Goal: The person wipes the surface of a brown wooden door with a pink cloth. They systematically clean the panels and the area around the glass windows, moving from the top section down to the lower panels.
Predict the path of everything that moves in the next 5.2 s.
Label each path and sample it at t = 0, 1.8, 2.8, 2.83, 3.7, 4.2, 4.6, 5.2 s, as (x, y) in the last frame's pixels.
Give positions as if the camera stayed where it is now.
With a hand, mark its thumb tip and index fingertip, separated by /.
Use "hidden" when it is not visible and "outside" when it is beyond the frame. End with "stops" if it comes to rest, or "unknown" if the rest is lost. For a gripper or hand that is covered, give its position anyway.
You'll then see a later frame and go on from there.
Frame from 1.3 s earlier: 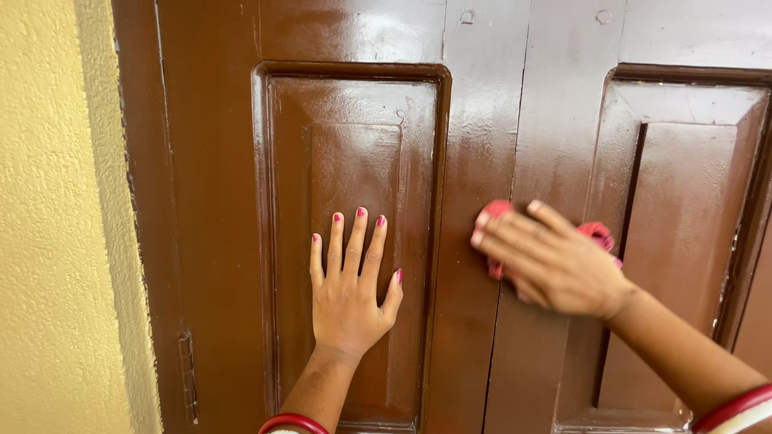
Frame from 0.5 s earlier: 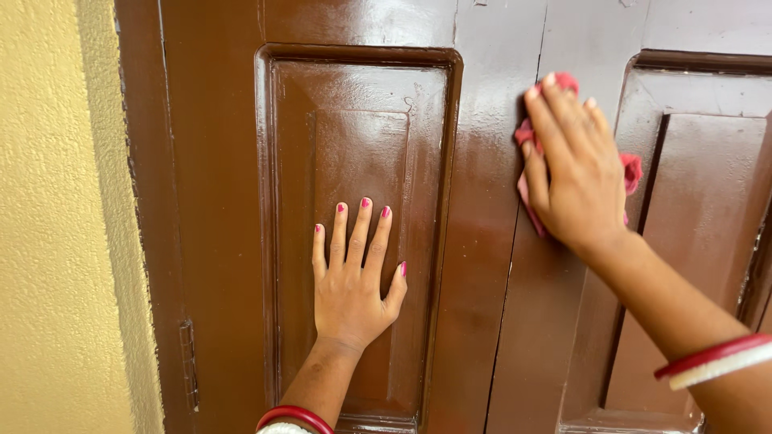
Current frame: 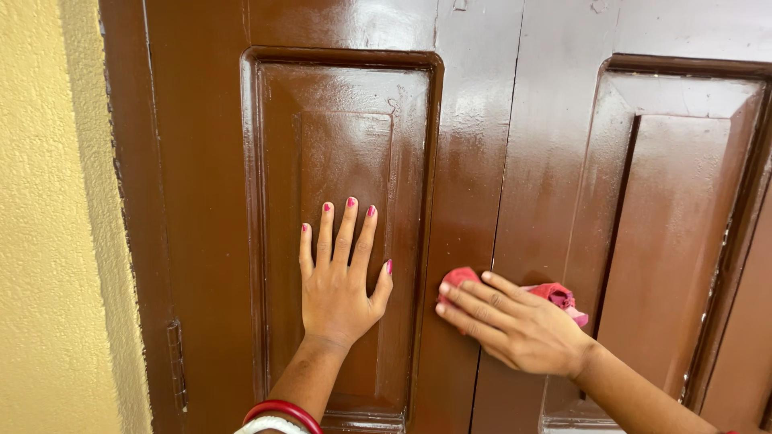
pink cloth: (516, 299) outside outside outside outside outside outside outside
left hand: (386, 264)/(371, 210) (387, 265)/(372, 212) (392, 272)/(373, 231) (391, 269)/(373, 231) (363, 91)/(341, 21) (352, 91)/(338, 22) (351, 92)/(340, 26) (352, 94)/(342, 29)
right hand: (477, 331)/(445, 298) outside/(588, 3) outside outside outside outside outside outside

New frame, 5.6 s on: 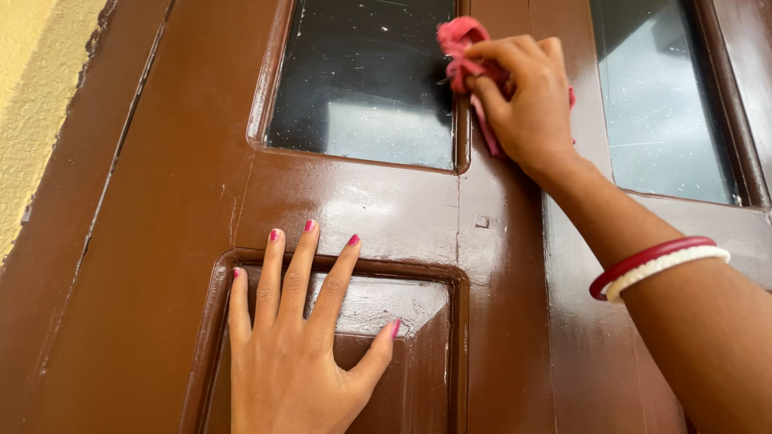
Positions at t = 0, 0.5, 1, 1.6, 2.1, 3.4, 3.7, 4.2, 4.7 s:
pink cloth: (489, 82) (567, 84) (584, 93) (576, 123) (631, 125) (699, 152) (676, 148) (637, 173) (682, 173)
left hand: (386, 323)/(352, 244) (389, 326)/(352, 244) (400, 338)/(351, 247) (398, 387)/(403, 336) (393, 386)/(394, 340) (359, 378)/(340, 338) (366, 369)/(354, 347) (386, 370)/(367, 343) (379, 374)/(362, 338)
right hand: (483, 76)/(482, 56) (551, 81)/(572, 75) (573, 90)/(581, 75) (573, 111)/(588, 110) (616, 126)/(633, 119) (696, 129)/(711, 135) (663, 141)/(677, 139) (645, 172)/(646, 166) (692, 166)/(689, 167)

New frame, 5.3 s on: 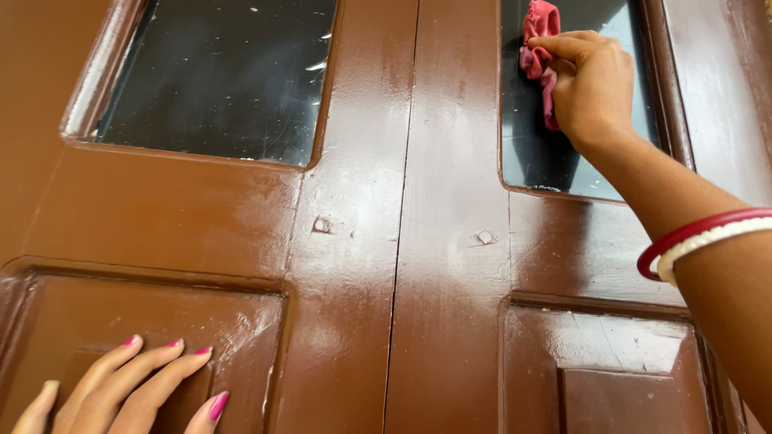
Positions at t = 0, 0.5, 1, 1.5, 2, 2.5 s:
pink cloth: (543, 60) (640, 98) (555, 106) (544, 46) (628, 44) (614, 77)
left hand: (212, 396)/(187, 358) (211, 399)/(190, 359) (192, 401)/(186, 380) (160, 395)/(163, 366) (181, 374)/(173, 345) (490, 133)/(499, 64)
right hand: (557, 63)/(541, 43) (637, 92)/(645, 86) (545, 94)/(547, 89) (551, 20)/(551, 9) (625, 39)/(628, 35) (609, 79)/(621, 35)

